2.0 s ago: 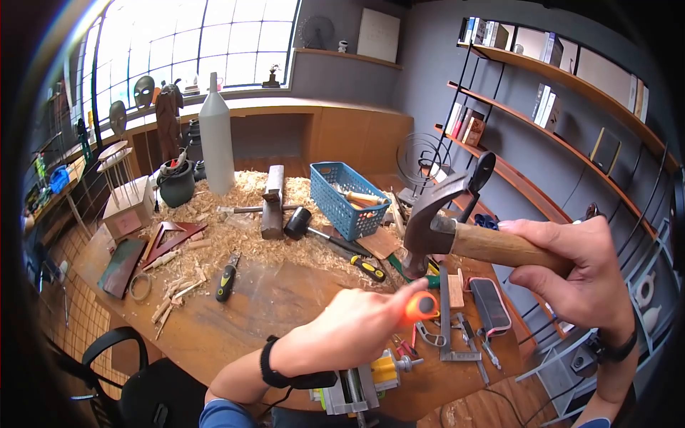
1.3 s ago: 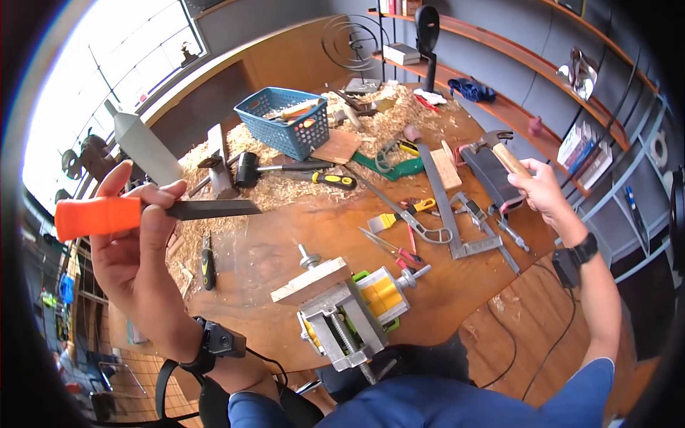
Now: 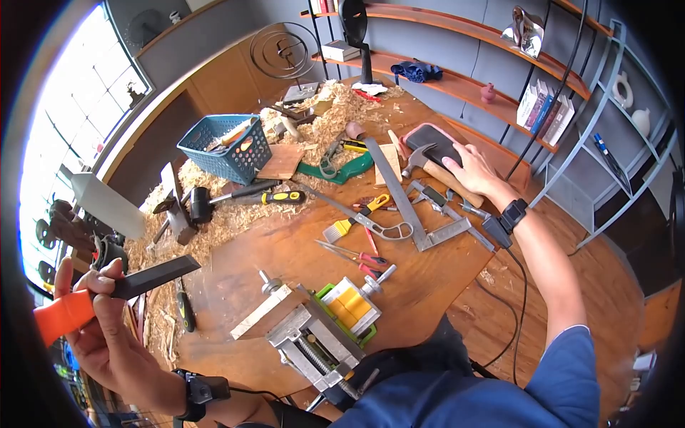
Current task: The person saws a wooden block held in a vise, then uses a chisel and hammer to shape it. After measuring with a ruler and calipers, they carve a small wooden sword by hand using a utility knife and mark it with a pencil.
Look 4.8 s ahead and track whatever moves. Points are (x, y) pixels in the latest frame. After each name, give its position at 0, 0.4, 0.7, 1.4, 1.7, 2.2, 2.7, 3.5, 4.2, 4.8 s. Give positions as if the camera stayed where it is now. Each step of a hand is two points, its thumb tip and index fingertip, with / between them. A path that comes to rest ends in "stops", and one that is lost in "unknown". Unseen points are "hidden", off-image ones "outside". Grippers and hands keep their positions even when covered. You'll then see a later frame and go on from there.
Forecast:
claw hammer with wooden handle: (439, 173) (439, 173) (439, 173) (414, 179) (410, 175) (380, 137) (390, 154) stops
chisel with orange handle: (107, 293) (107, 298) (113, 296) (115, 306) (119, 302) (129, 298) (120, 293) (113, 301) (164, 349) (227, 340)
black zip case with pink trim: (437, 147) (426, 148) (425, 150) (425, 157) stops
left hand: (99, 294)/(72, 261) (103, 296)/(72, 262) (110, 291)/(76, 256) (113, 303)/(76, 262) (117, 298)/(77, 260) (126, 295)/(85, 257) (126, 287)/(84, 246) (117, 300)/(74, 259) (170, 356)/(155, 336) (223, 349)/(221, 333)
right hand: (446, 160)/(457, 144) (432, 162)/(443, 144) (430, 168)/(443, 149) (417, 179)/(424, 163) (411, 188)/(423, 176) (379, 141)/(388, 139) (303, 281)/(294, 271) (340, 224)/(348, 222) (369, 260)/(368, 258) (401, 279)/(400, 281)

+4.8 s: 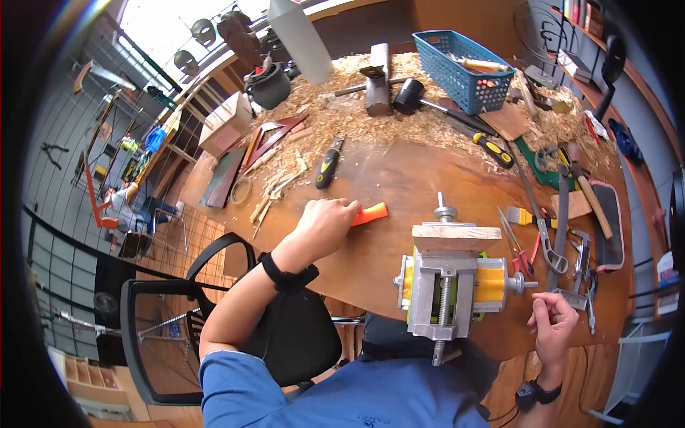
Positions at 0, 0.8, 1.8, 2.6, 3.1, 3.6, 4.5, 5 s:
metal vise with green and yellow base: (449, 285) (450, 285) (411, 250) stops
pale wooden board: (456, 236) (464, 231) (448, 218) stops
narrow saw with grey loop handle: (541, 223) (541, 223) (541, 223) (541, 223) (541, 223) (541, 223) (552, 224) (629, 275)
left hand: (341, 226)/(352, 212) (451, 334)/(420, 244) (402, 340)/(417, 335) (365, 288)/(353, 290) (364, 279)/(348, 283) (352, 275)/(346, 280) (347, 274)/(342, 281) (346, 272)/(340, 286)
right hand: (536, 300)/(533, 300) (547, 310)/(545, 308) (532, 312)/(533, 316) (537, 310)/(538, 315) (531, 312)/(532, 318) (535, 306)/(535, 310) (550, 263)/(558, 248) (613, 308)/(624, 300)

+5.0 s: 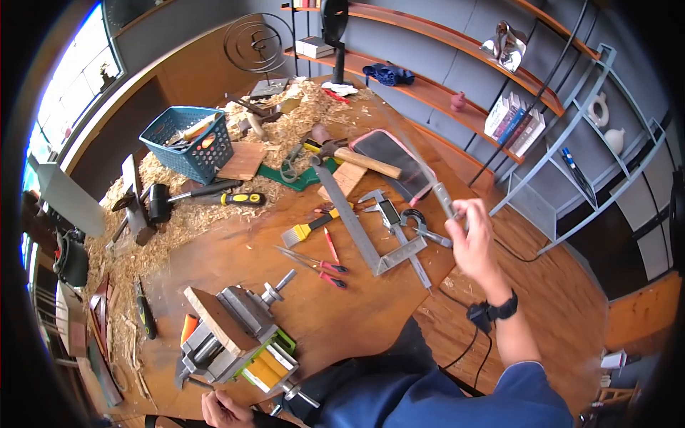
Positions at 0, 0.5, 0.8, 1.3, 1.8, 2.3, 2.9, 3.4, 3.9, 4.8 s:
steel try square: (354, 228) (354, 228) (354, 228) (354, 228) (349, 222) (344, 236) (308, 267) (296, 275) (296, 274) (303, 280)
right hand: (451, 222)/(457, 207) (458, 215)/(461, 205) (456, 215)/(460, 207) (446, 221)/(450, 208) (368, 274)/(368, 242) (359, 289)/(360, 255) (344, 317)/(332, 289) (343, 313)/(356, 313) (345, 313)/(360, 315) (274, 195)/(277, 180)

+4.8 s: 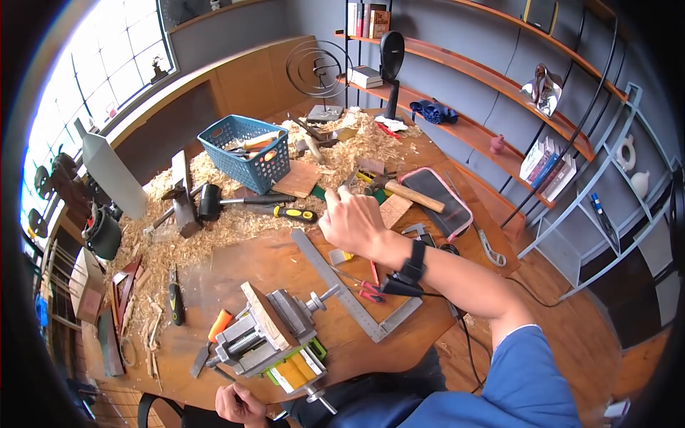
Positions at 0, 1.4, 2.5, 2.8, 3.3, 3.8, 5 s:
narrow saw with grey loop handle: (349, 182) (415, 248) (493, 231) (491, 229) (485, 236) (487, 232) (490, 228)
black zip case with pink trim: (437, 201) (437, 201) (437, 201) (437, 201) (437, 201) (437, 201) (420, 204)
right hand: (330, 215)/(334, 201) (436, 266)/(439, 242) (500, 247)/(499, 236) (485, 249)/(490, 232) (479, 257)/(483, 242) (483, 253)/(486, 239) (423, 230)/(430, 200)

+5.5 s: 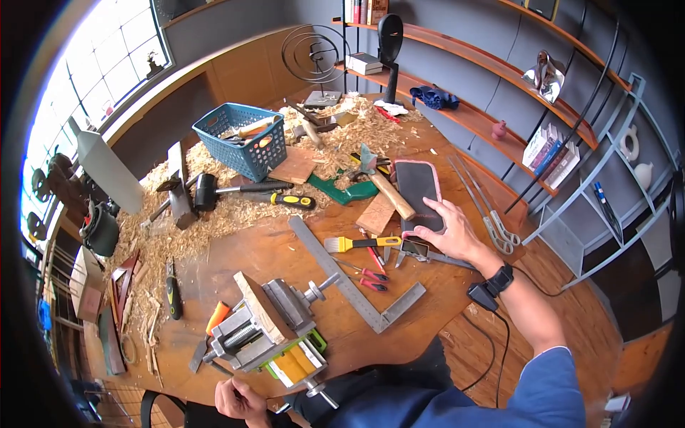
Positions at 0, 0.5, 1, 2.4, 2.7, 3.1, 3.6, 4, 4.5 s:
claw hammer with wooden handle: (387, 188) (387, 188) (372, 190) (467, 207) (466, 215) stops
black zip case with pink trim: (418, 197) (403, 208) (407, 211) stops
micrometer with black frame: (471, 252) (471, 252) (471, 252) (471, 252) (471, 252) (471, 252) (456, 263) (464, 246) (456, 233)
right hand: (417, 233)/(428, 200) (396, 248)/(410, 212) (374, 207)/(391, 197) (478, 229)/(471, 203) (474, 236)/(473, 212) (480, 244)/(481, 227) (475, 269)/(464, 256) (472, 265)/(470, 250) (461, 249)/(467, 249)

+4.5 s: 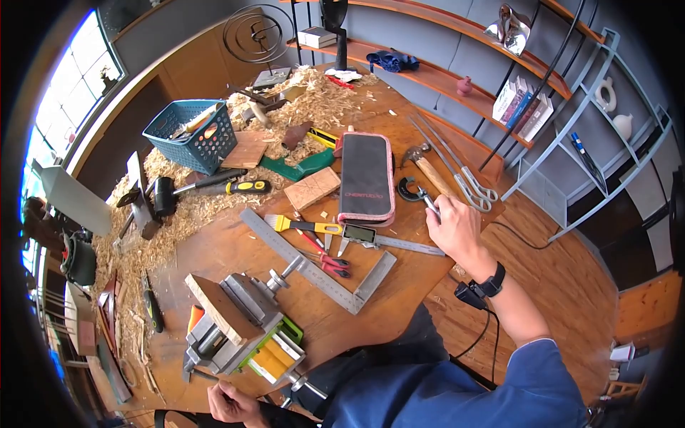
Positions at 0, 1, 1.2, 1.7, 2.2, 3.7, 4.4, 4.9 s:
black zip case with pink trim: (367, 178) (367, 178) (367, 178) (367, 178) (367, 178) (353, 181) (311, 191) (311, 191)
digital caliper: (374, 238) (374, 247) (374, 244) (419, 199) (427, 133) (360, 140) (384, 138) (384, 193)
left hand: (218, 382)/(229, 389) (218, 383)/(228, 390) (220, 381)/(229, 390) (214, 401)/(223, 403) (256, 408)/(263, 413) (242, 381)/(250, 388) stops
right hand: (432, 212)/(439, 211) (413, 260)/(411, 244) (411, 262)/(411, 251) (437, 237)/(433, 242) (443, 154)/(444, 150) (358, 188)/(379, 174) (398, 181)/(394, 167) (406, 225)/(399, 202)

